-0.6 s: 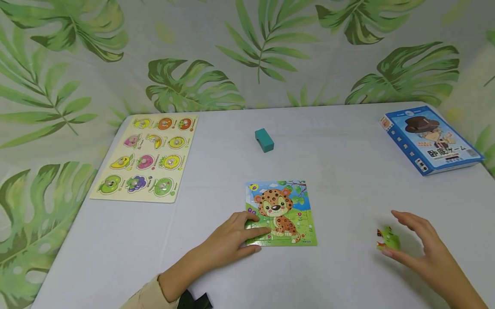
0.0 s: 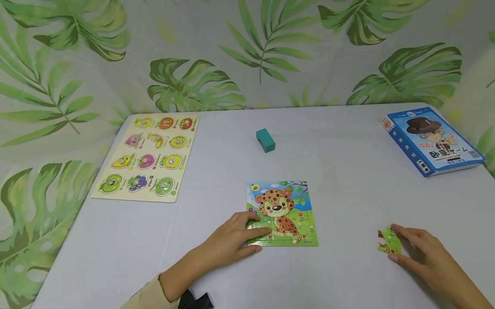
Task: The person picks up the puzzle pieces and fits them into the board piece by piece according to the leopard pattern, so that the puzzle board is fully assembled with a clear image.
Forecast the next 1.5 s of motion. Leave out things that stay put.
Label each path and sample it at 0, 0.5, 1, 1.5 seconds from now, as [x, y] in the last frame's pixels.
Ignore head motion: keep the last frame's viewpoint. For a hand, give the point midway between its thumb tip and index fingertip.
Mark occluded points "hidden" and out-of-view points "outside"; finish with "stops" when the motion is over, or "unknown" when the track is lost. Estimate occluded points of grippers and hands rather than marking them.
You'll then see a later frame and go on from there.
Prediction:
green leopard jigsaw piece: [389, 241] [374, 232] [308, 228] [305, 227]
left hand: [270, 238] [270, 239] [274, 240] [298, 249]
right hand: [391, 240] [373, 230] [311, 226] [303, 224]

